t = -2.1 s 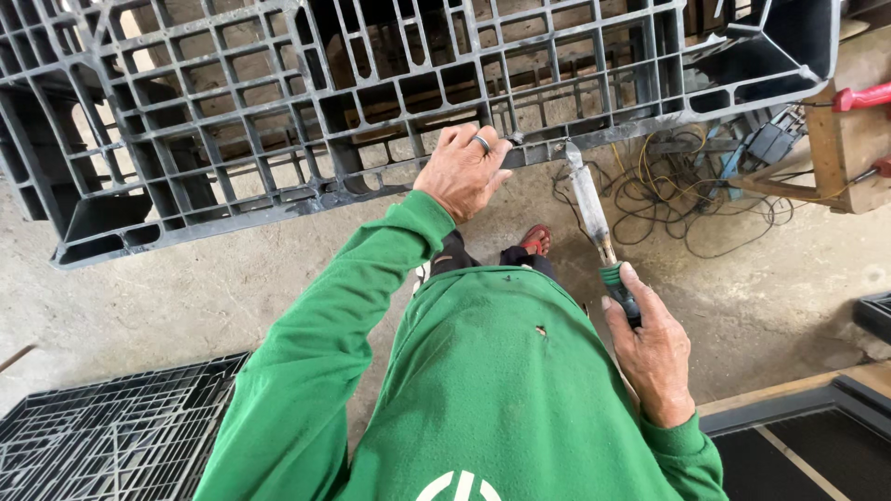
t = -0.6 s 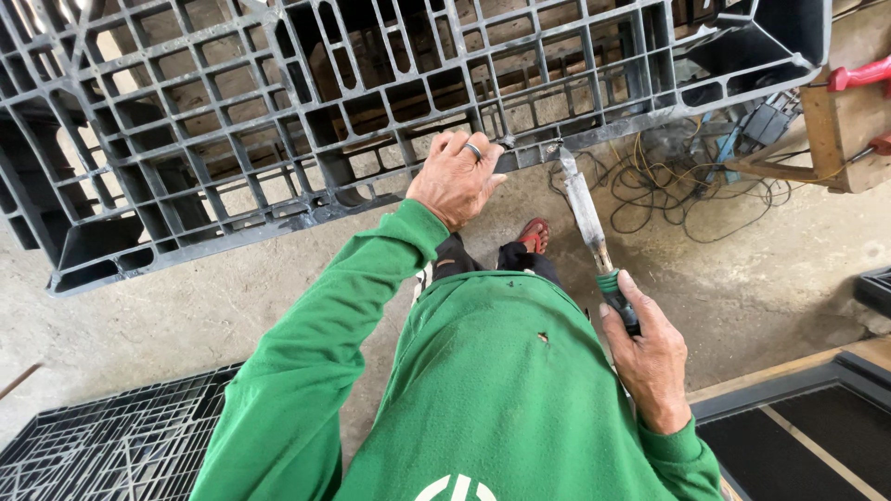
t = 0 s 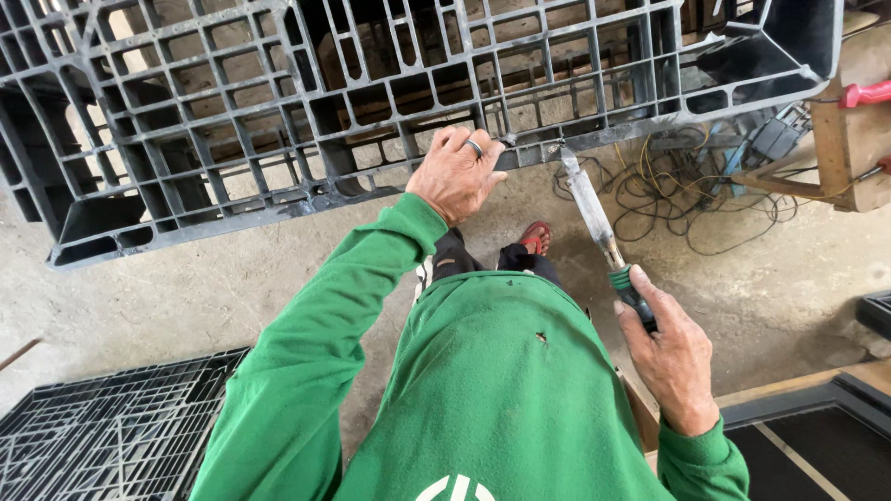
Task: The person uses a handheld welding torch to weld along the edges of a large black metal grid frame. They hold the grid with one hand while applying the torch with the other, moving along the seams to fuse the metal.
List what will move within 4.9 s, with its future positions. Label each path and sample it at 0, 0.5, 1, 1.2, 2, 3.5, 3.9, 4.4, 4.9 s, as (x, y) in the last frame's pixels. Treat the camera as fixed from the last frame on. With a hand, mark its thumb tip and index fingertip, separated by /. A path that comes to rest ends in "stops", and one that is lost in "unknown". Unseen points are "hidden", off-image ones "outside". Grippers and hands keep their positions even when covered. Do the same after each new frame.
green-handled soldering iron: (610, 250) (614, 250) (609, 242) (604, 240) (590, 238) (594, 239) (597, 237) stops
left hand: (505, 177)/(500, 144) (498, 180)/(492, 145) (495, 175)/(488, 144) (495, 174)/(488, 143) (493, 165)/(484, 133) (491, 168)/(484, 133) stops
right hand: (619, 307)/(636, 267) (625, 307)/(640, 266) (623, 300)/(636, 260) (617, 299)/(631, 260) (594, 297)/(616, 258) (603, 300)/(624, 263) (609, 298)/(626, 261) (617, 290)/(631, 251) (614, 291)/(627, 251)

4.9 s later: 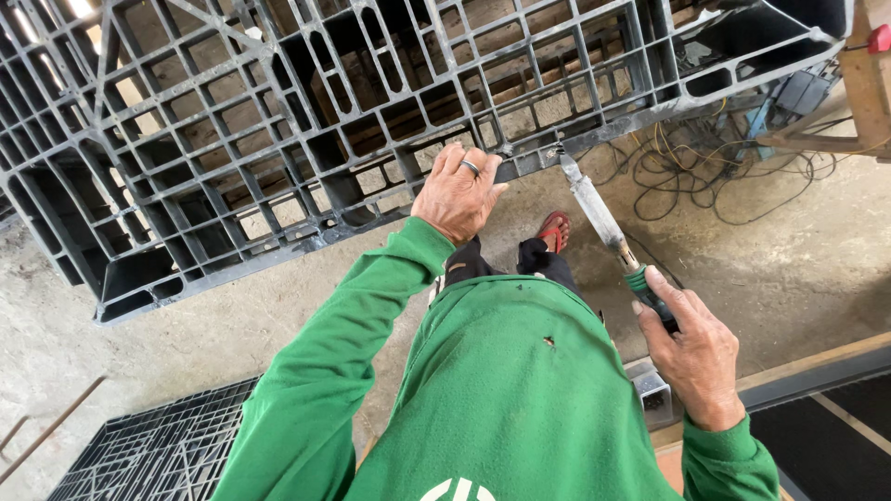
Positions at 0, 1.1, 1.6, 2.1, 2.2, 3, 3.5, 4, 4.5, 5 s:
green-handled soldering iron: (621, 249) (619, 248) (629, 232) (644, 225) (648, 216) (674, 181) (687, 189) (695, 181) (688, 191) (623, 259)
right hand: (639, 308)/(650, 269) (638, 306)/(650, 267) (664, 302)/(669, 252) (696, 287)/(696, 236) (707, 281)/(705, 232) (741, 211)/(716, 185) (742, 212)/(713, 180) (788, 201)/(746, 168) (775, 220)/(737, 186) (655, 305)/(640, 295)

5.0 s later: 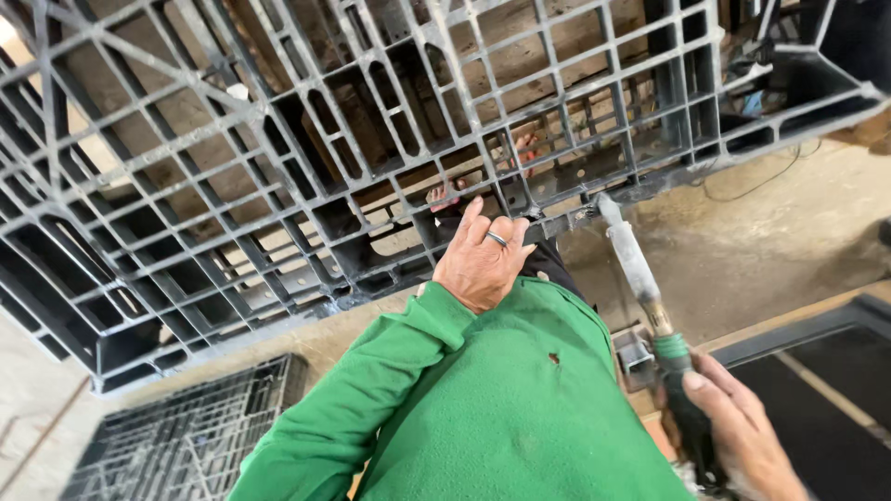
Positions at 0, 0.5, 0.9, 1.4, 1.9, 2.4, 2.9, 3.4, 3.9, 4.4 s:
green-handled soldering iron: (656, 316) (610, 320) (614, 319) (614, 321) (605, 330) (610, 330) (611, 323) (608, 318) (607, 314) (602, 328)
left hand: (531, 251)/(523, 220) (522, 250)/(511, 218) (520, 250)/(508, 217) (521, 247)/(509, 214) (520, 246)/(509, 212) (522, 246)/(510, 212) (521, 246)/(509, 212) (520, 244)/(509, 212) stops
right hand: (691, 380)/(668, 353) (632, 383)/(623, 338) (640, 379)/(633, 335) (636, 386)/(630, 343) (624, 392)/(623, 351) (626, 391)/(629, 346) (629, 384)/(630, 341) (630, 379)/(628, 338) (625, 378)/(626, 333) (620, 387)/(621, 345)

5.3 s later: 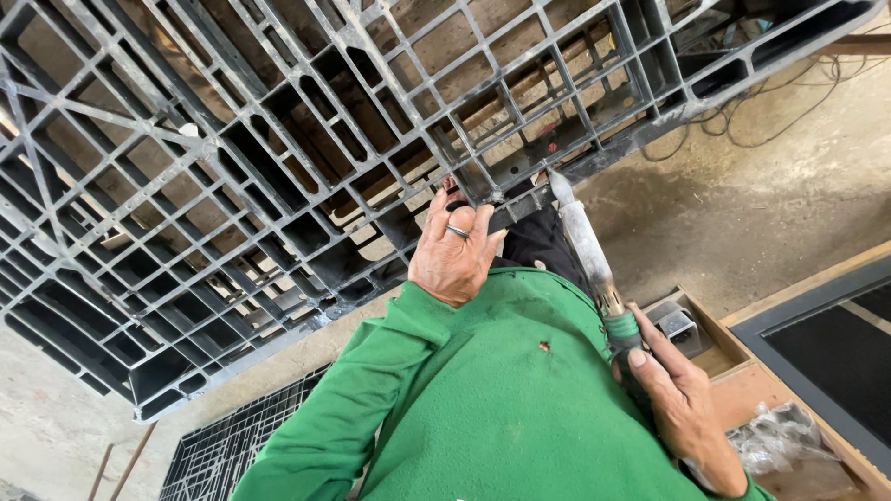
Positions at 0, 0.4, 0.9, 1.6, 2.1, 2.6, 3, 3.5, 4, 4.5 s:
green-handled soldering iron: (608, 298) (623, 288) (657, 261) (631, 195) (676, 218) (586, 284) (607, 277) (558, 316) (617, 317) (655, 255)
left hand: (502, 237)/(485, 205) (500, 236)/(483, 205) (508, 230)/(494, 200) (501, 221)/(489, 191) (498, 216)/(483, 182) (491, 210)/(476, 178) (495, 213)/(481, 179) (492, 214)/(483, 180) (494, 212)/(480, 174) (500, 212)/(489, 178)
right hand: (635, 354)/(632, 311) (642, 363)/(651, 305) (709, 353)/(682, 276) (731, 259)/(655, 189) (732, 286)/(705, 214) (601, 348)/(604, 301) (626, 342)/(627, 296) (570, 368)/(546, 328) (611, 371)/(610, 329) (588, 299)/(601, 268)

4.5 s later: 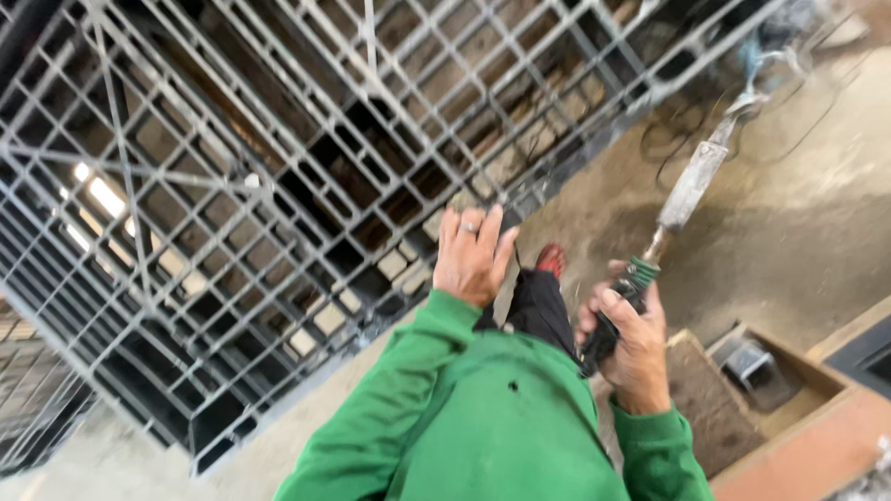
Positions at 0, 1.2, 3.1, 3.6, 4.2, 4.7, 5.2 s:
green-handled soldering iron: (659, 244) outside hidden hidden hidden hidden hidden
crumpled grey rag: hidden hidden outside (598, 223) (587, 226) (575, 225) (562, 224)
left hand: (513, 236)/(497, 208) (523, 274)/(510, 251) (560, 277)/(550, 253) (556, 275)/(543, 250) (522, 294)/(510, 259) (513, 291)/(502, 270) (497, 278)/(486, 267)
right hand: (608, 295)/(615, 267) outside (738, 41)/(738, 35) (597, 241)/(594, 219) (587, 244)/(585, 221) (574, 240)/(573, 219) (560, 241)/(560, 217)

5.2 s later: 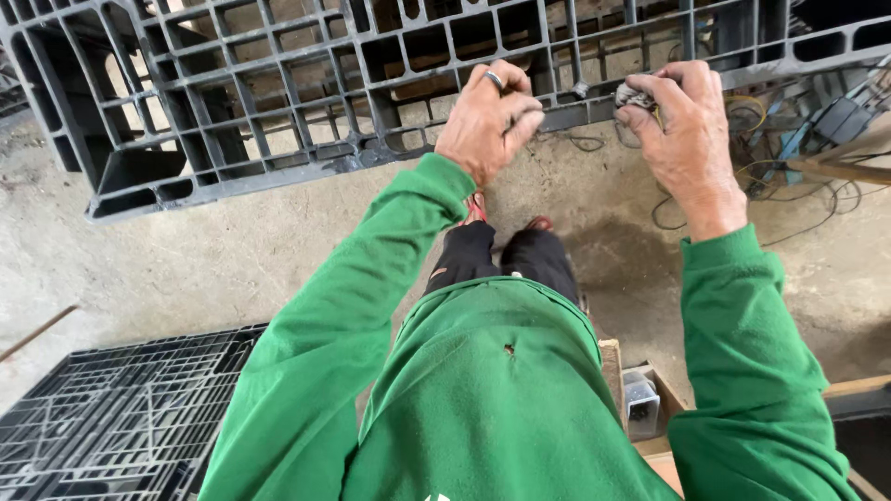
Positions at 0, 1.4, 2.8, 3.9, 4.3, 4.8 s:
crumpled grey rag: (635, 97) (646, 91) (607, 52) (602, 66) (647, 101) (581, 87)
left hand: (543, 122)/(536, 108) (552, 88)/(544, 87) (507, 91)/(506, 76) (506, 114)/(505, 82) (495, 105)/(493, 73) (503, 98)/(505, 66)
right hand: (623, 118)/(637, 89) (631, 110)/(645, 82) (591, 74)/(606, 46) (599, 75)/(608, 49) (667, 106)/(661, 89) (601, 79)/(586, 88)

